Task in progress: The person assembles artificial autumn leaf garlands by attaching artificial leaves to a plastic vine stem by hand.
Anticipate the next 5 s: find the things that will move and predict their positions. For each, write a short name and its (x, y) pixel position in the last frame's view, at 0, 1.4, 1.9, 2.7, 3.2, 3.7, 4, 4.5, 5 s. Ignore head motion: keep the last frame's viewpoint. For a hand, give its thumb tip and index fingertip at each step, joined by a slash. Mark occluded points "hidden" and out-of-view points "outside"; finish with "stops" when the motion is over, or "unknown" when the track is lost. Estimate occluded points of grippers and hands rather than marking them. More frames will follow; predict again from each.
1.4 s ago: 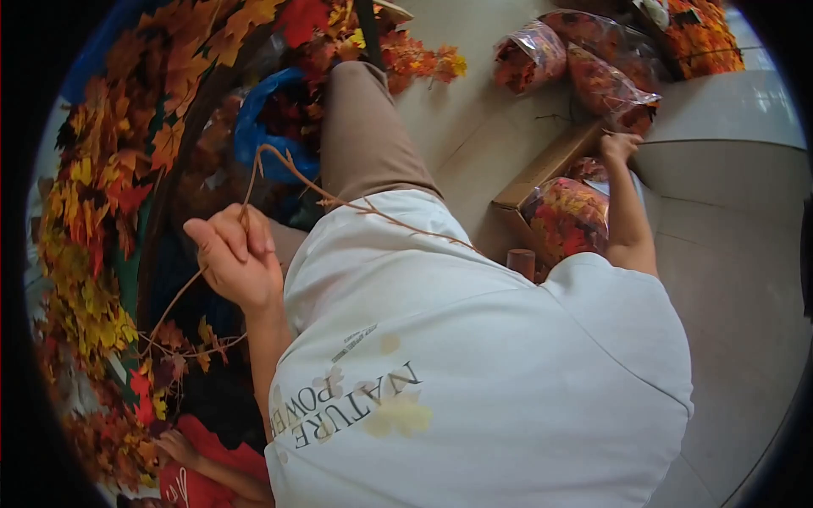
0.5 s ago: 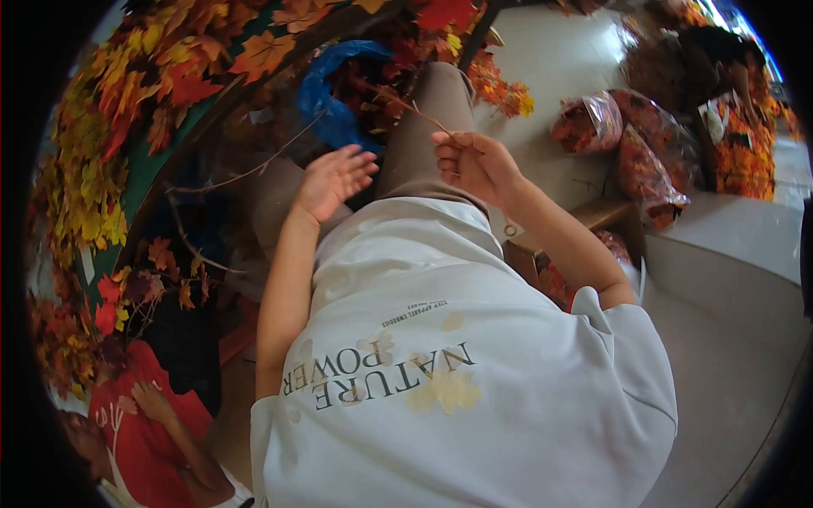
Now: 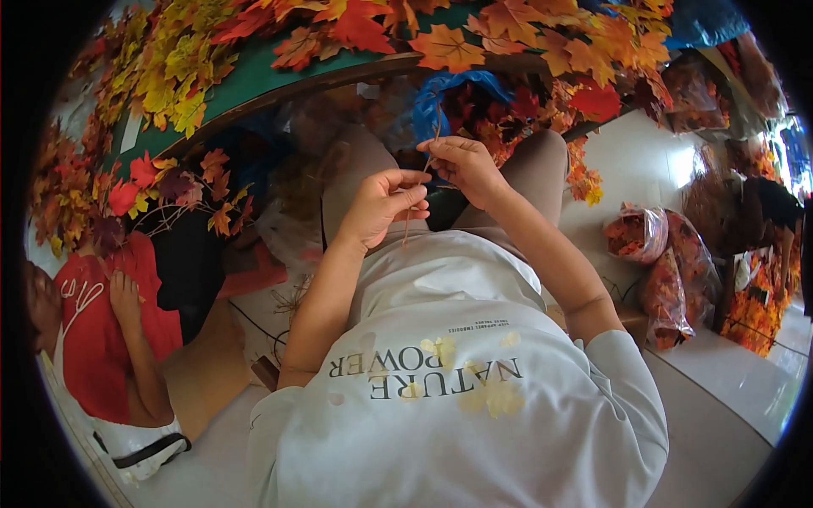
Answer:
brown plastic vine stem: (431, 150) (384, 149) (393, 126) (399, 134) (404, 140) (379, 106) (412, 188) (413, 175) (414, 199)
orange and pink leaf sprig: (448, 48) (463, 50) (534, 8) (421, 120) (424, 125) (429, 139) (428, 143) (436, 156) (432, 165)
left hand: (420, 184)/(426, 177) (391, 190)/(392, 179) (409, 162)/(407, 145) (412, 151)/(403, 121) (416, 154)/(408, 126) (412, 161)/(401, 130) (419, 170)/(409, 140) (405, 176)/(397, 150) (413, 180)/(406, 157)
right hand: (436, 144)/(424, 146) (497, 45)/(478, 32) (531, 9)/(529, 4) (431, 128)/(420, 131) (432, 133)/(423, 137) (425, 149)/(419, 145) (428, 159)/(419, 155) (432, 170)/(435, 154) (422, 185)/(425, 174)

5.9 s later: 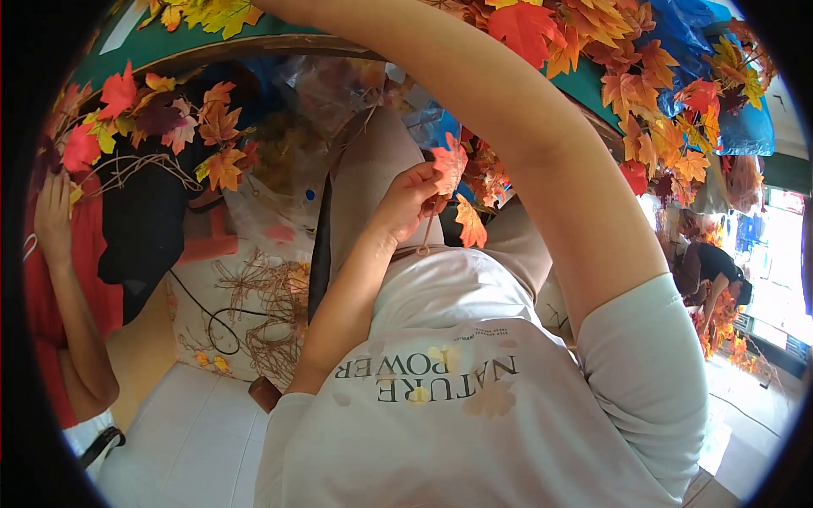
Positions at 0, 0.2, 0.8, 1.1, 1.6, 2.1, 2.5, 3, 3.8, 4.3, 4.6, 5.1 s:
brown plastic vine stem: (436, 203) (453, 151) (464, 251) (484, 171) (492, 180) (490, 180) (490, 181) (485, 182) (483, 189) (462, 229) (459, 239) (462, 150)
orange and pink leaf sprig: (459, 190) (467, 202) (475, 186) (484, 214) (492, 223) (486, 221) (485, 221) (484, 223) (482, 226) (477, 236) (470, 225) (461, 238)
yellow leaf sprig: hidden hidden (406, 111) (524, 144) (515, 152) (515, 154) (516, 156) (514, 156) (516, 177) (507, 191) (495, 180) (476, 195)
left hand: (444, 184)/(447, 176) (448, 185)/(452, 180) (441, 170)/(451, 166) (486, 183)/(483, 176) (498, 190)/(496, 166) stops
right hand: outside outside (417, 140)/(409, 130) (517, 168)/(513, 159) (512, 175)/(508, 170) (509, 179)/(505, 174) (509, 179)/(507, 175) (505, 180)/(505, 176) (496, 194)/(494, 188) (487, 206)/(487, 195) (486, 204)/(485, 190) (621, 70)/(620, 59)

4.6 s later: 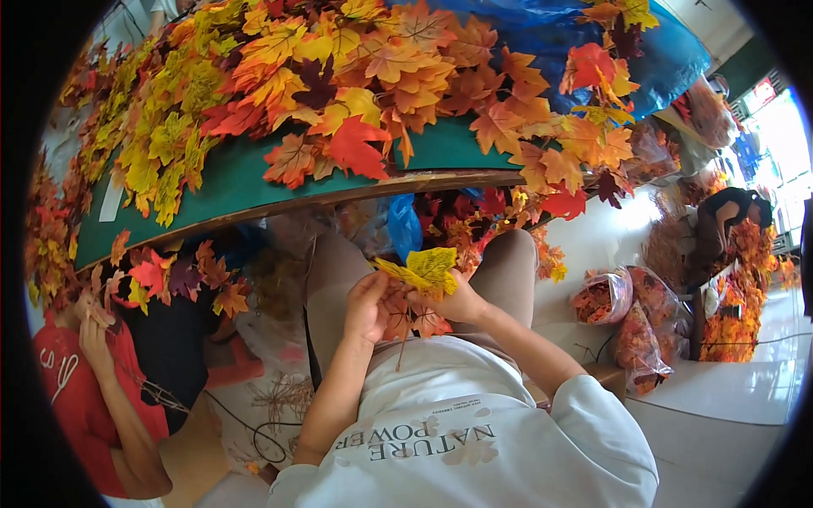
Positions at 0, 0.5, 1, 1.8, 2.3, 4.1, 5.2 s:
brown plastic vine stem: (405, 333) (386, 255) (379, 245) (391, 258) (388, 260) (429, 299) (410, 314)
orange and pink leaf sprig: (414, 317) (410, 330) (405, 329) (420, 331) (407, 334) (416, 339) (396, 336)
yellow leaf sprig: (422, 271) (412, 289) (399, 286) (440, 292) (427, 296) (443, 315) (430, 302)
orange leaf sprig: (498, 124) (500, 113) (502, 102) (502, 124) (502, 116) (445, 243) (436, 253)
left hand: (392, 277)/(396, 267) (388, 284)/(391, 267) (378, 285)/(383, 268) (404, 283)/(407, 273) (403, 287)/(403, 270) (437, 278)/(427, 263) (425, 284)/(420, 268)
right hand: (417, 295)/(414, 284) (490, 105)/(486, 95) (512, 87)/(516, 95) (512, 150)/(514, 145) (504, 135)/(504, 137) (447, 254)/(437, 262) (426, 275)/(426, 281)

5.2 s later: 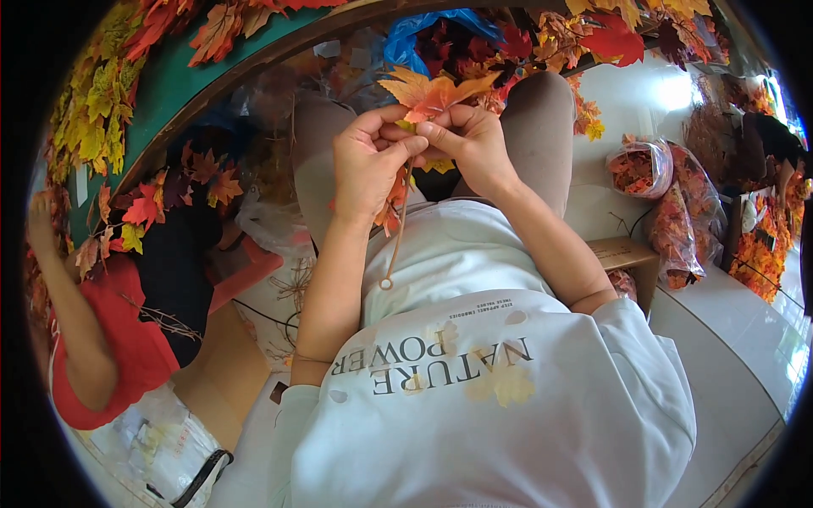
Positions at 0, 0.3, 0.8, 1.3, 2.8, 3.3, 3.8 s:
brown plastic vine stem: (406, 178) (413, 164) (380, 103) (363, 110) (301, 142) (297, 136) (300, 141)
orange and pink leaf sprig: (390, 210) (395, 197) (420, 197) (414, 168) (406, 255) stops
yellow leaf sprig: (432, 159) (402, 116) (431, 101) (419, 81) (359, 276) (353, 269) (355, 270)
orange leaf sprig: (436, 94) (436, 87) (398, 177) (392, 159) (378, 196) (370, 189) (373, 191)
coral veined leaf sprig: hidden hidden hidden hidden (227, 12) outside hidden
left hand: (423, 135)/(414, 115) (424, 127)/(410, 95) (395, 119)/(393, 81) (342, 100)/(343, 84) (326, 169)/(323, 158) (318, 164)/(318, 153) (321, 163)/(323, 150)
right hand: (423, 123)/(425, 132) (427, 116)/(421, 121) (434, 151)/(404, 142) (420, 140)/(398, 124) outside outside unknown

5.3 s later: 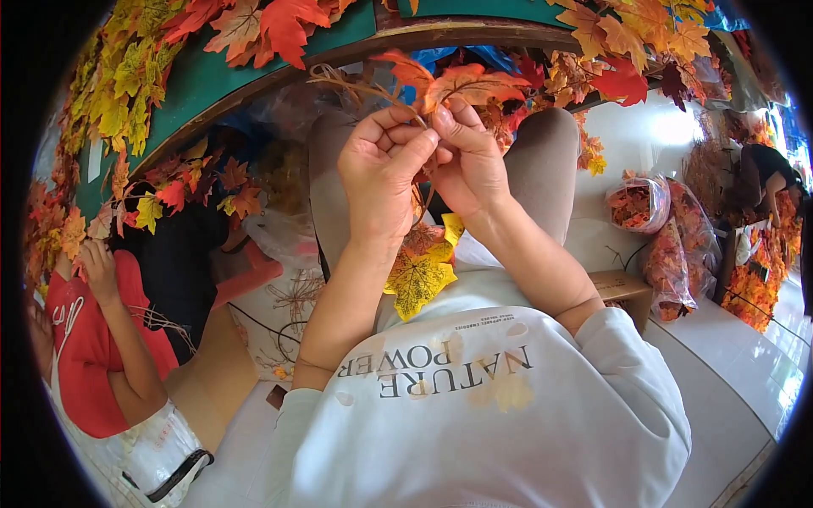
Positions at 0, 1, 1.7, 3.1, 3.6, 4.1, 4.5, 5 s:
brown plastic vine stem: (414, 117) (433, 123) (428, 124) (437, 119) (427, 117) (407, 108) (393, 89) (392, 96)
orange and pink leaf sprig: (419, 241) (411, 250) (418, 254) (408, 255) (406, 255) (408, 257) (413, 255) (415, 258)
orange leaf sprig: (420, 210) hidden hidden (427, 188) (411, 199) (410, 203) (404, 215) (402, 223)
coral veined leaf sprig: (451, 83) (474, 82) (469, 92) (481, 97) (465, 96) (438, 107) (427, 111) (429, 118)
left hand: (428, 133)/(418, 113) (441, 137)/(430, 119) (436, 133)/(426, 113) (441, 144)/(437, 121) (437, 140)/(433, 119) (426, 138)/(420, 116) (426, 138)/(416, 109) (433, 153)/(428, 137)
right hand: (441, 106)/(443, 94) (455, 106)/(456, 104) (448, 117)/(444, 106) (458, 118)/(453, 101) (448, 126)/(449, 114) (436, 136)/(443, 116) (440, 136)/(442, 122) (444, 145)/(445, 133)

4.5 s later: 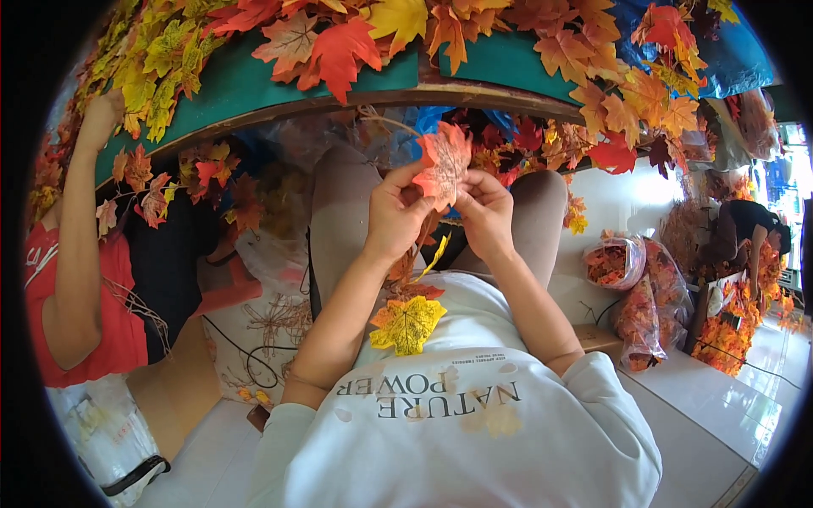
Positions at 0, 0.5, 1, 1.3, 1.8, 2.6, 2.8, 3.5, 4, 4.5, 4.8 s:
brown plastic vine stem: (417, 140) (414, 145) (419, 152) (414, 152) (354, 175) (374, 167) (377, 167) (388, 161) (422, 172) (425, 178) (434, 181)
orange and pink leaf sprig: (413, 295) (414, 298) (416, 300) (413, 302) (408, 309) (403, 310) (406, 310) (408, 305) (415, 307) stops
yellow leaf sprig: (410, 315) (409, 317) (408, 310) (411, 321) (405, 331) (403, 329) (404, 330) (410, 327) (425, 324) stops
orange leaf sprig: (409, 258) (406, 264) (398, 267) (404, 263) (386, 258) (384, 260) (390, 259) (394, 264) (419, 256) stops
coral veined leaf sprig: (443, 165) (443, 172) (441, 179) (441, 176) (421, 199) (427, 196) (433, 198) (424, 200) (440, 208) hidden hidden
red and purple leaf sprig: (344, 53) (344, 53) (344, 53) (344, 53) (344, 53) hidden hidden (466, 112) (483, 140) (482, 153) (491, 165)
left hand: (439, 190)/(433, 162) (442, 204)/(440, 189) (441, 204)/(441, 187) (433, 201)/(434, 180) (368, 184)/(371, 180) (388, 186)/(392, 168) (392, 189)/(394, 172) (409, 180)/(403, 162) (434, 184)/(425, 163) (435, 188)/(427, 169) (442, 188)/(437, 168)
right hand: (451, 190)/(454, 177) (452, 198)/(455, 187) (444, 209)/(443, 202) (446, 201)/(444, 192) (424, 48)/(396, 29) outside outside (441, 143)/(439, 135) (450, 157)/(438, 157) (453, 163)/(439, 165) (460, 165)/(448, 165)

